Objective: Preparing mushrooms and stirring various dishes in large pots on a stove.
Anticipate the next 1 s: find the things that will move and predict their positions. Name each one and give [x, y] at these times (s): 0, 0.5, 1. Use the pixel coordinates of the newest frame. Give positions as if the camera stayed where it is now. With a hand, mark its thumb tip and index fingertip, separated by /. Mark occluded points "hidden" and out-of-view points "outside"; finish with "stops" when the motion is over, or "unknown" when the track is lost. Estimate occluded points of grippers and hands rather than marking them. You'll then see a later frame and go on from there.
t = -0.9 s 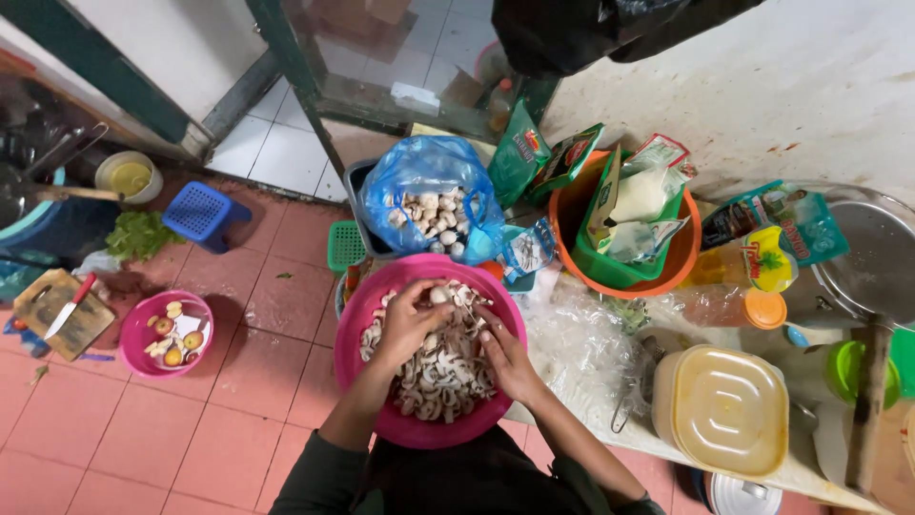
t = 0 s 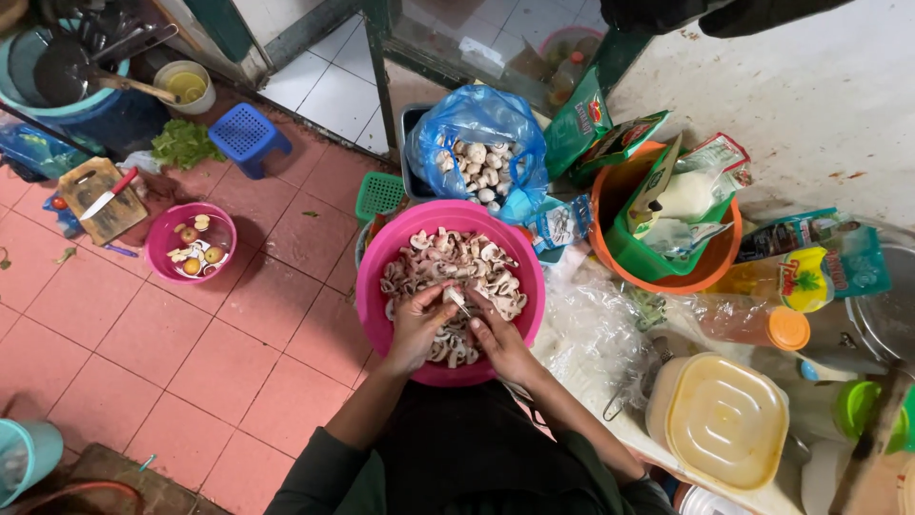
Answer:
right hand: [474, 321]/[472, 285] [480, 320]/[475, 290] [483, 304]/[470, 294]

